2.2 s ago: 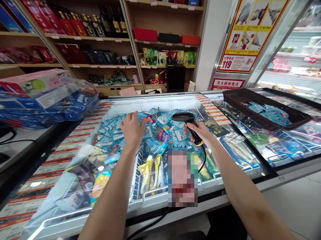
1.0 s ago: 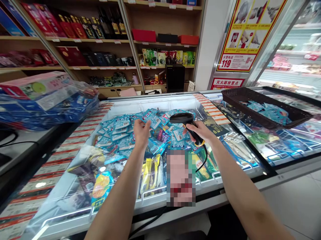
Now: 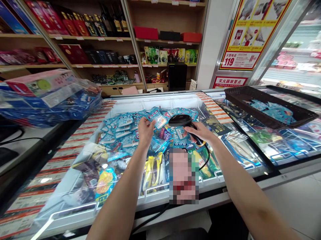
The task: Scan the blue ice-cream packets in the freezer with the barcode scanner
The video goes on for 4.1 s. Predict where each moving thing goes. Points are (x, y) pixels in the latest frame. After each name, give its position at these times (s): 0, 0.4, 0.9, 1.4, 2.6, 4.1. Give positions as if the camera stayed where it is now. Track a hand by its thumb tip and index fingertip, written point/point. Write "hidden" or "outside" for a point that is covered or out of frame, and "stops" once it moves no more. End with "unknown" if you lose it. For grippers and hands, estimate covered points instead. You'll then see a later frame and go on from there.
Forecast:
black and yellow barcode scanner: (187, 124) (190, 122) (191, 120) (195, 118) (192, 120) (192, 120)
blue ice-cream packet: hidden hidden hidden hidden (161, 117) (153, 115)
left hand: (156, 121)/(151, 120) (151, 122)/(143, 114) (154, 125)/(154, 122) (167, 125)/(168, 124) (162, 119)/(154, 119) (154, 119)/(147, 113)
right hand: (186, 129)/(184, 130) (188, 125)/(188, 129) (189, 123)/(189, 127) (193, 119)/(191, 123) (191, 123)/(189, 127) (190, 123)/(190, 126)

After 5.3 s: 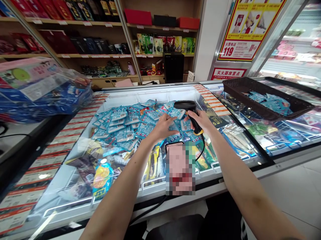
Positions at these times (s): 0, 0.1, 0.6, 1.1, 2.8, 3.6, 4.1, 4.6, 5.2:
blue ice-cream packet: hidden hidden (166, 126) (160, 115) (149, 109) hidden hidden hidden hidden
blue ice-cream packet: hidden hidden hidden hidden hidden hidden (173, 110) (171, 109) (156, 113)
left hand: (179, 133)/(179, 119) (177, 130)/(176, 120) (167, 131)/(167, 127) (158, 116)/(154, 115) (149, 112)/(144, 111) (162, 121)/(163, 116) (177, 114)/(172, 111) (173, 112)/(169, 108) (155, 114)/(152, 110)
right hand: (188, 111)/(187, 117) (187, 111)/(187, 117) (188, 111)/(188, 115) (189, 110)/(188, 115) (187, 114)/(185, 118) (195, 106)/(192, 112) (195, 106)/(191, 112) (194, 106)/(190, 112) (185, 116)/(185, 121)

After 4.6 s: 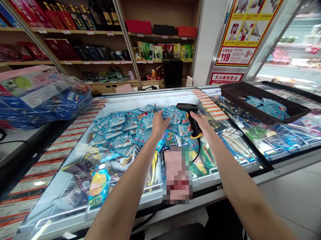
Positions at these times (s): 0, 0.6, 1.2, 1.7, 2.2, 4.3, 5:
black and yellow barcode scanner: (192, 113) (184, 120) (181, 123) (187, 118) (192, 116) (186, 119) (183, 121)
blue ice-cream packet: (170, 114) (154, 119) (153, 119) hidden hidden hidden hidden
left hand: (171, 118)/(167, 114) (153, 120)/(151, 116) (152, 120)/(149, 116) unknown
right hand: (191, 112)/(188, 117) (183, 122)/(183, 127) (179, 127)/(181, 132) (184, 120)/(185, 125) (190, 114)/(190, 120) (184, 120)/(183, 125) (181, 125)/(183, 131)

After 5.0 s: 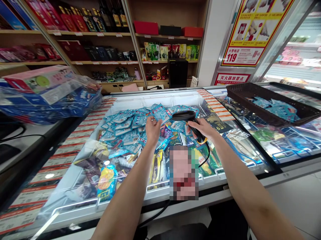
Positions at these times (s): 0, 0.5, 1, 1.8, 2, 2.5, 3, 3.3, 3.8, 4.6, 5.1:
black and yellow barcode scanner: (191, 120) (194, 118) (197, 117) (197, 116) (195, 117) (198, 116) (192, 119) (190, 121) (189, 122) (197, 117) (202, 117)
blue ice-cream packet: (161, 116) (151, 113) hidden hidden hidden hidden hidden hidden hidden hidden hidden
blue ice-cream packet: hidden hidden hidden hidden hidden (170, 116) (160, 117) (158, 117) (159, 117) hidden hidden
left hand: (163, 120)/(157, 119) (150, 117)/(146, 113) (149, 120)/(141, 113) (177, 128)/(180, 122) (182, 129)/(184, 121) (179, 126)/(174, 118) (157, 115)/(152, 113) (156, 115)/(149, 113) (156, 115)/(153, 113) (167, 126)/(168, 120) (166, 126)/(166, 122)
right hand: (189, 123)/(190, 130) (192, 119)/(192, 123) (195, 116)/(193, 121) (195, 115)/(193, 120) (193, 116)/(192, 122) (195, 114)/(194, 120) (191, 119)/(190, 124) (188, 123)/(188, 127) (188, 124)/(187, 127) (196, 116)/(194, 121) (202, 115)/(198, 121)

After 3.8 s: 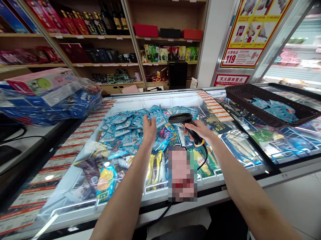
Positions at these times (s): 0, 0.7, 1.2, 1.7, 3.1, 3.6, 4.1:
black and yellow barcode scanner: (187, 123) (195, 118) (200, 118) (201, 116) (195, 119) (191, 123) (193, 121)
left hand: (155, 116)/(152, 114) (166, 127)/(166, 121) (164, 127)/(165, 123) (172, 126)/(171, 123) (161, 121)/(155, 123) (161, 121)/(157, 121) (156, 118)/(153, 121)
right hand: (186, 125)/(185, 128) (194, 117)/(192, 122) (200, 116)/(196, 122) (200, 115)/(197, 121) (194, 120)/(193, 124) (189, 127)/(190, 131) (192, 123)/(191, 127)

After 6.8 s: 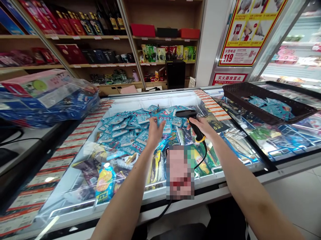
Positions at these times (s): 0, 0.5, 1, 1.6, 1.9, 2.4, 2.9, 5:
black and yellow barcode scanner: (192, 119) (186, 126) (185, 127) (192, 120) (193, 119) (196, 114) (196, 113) (185, 124)
blue ice-cream packet: (164, 124) hidden hidden (149, 122) hidden hidden hidden hidden
right hand: (190, 119)/(189, 124) (184, 128)/(185, 133) (184, 129)/(186, 135) (190, 120)/(189, 124) (191, 119)/(190, 124) (194, 113)/(193, 118) (195, 111)/(192, 118) (183, 127)/(184, 131)

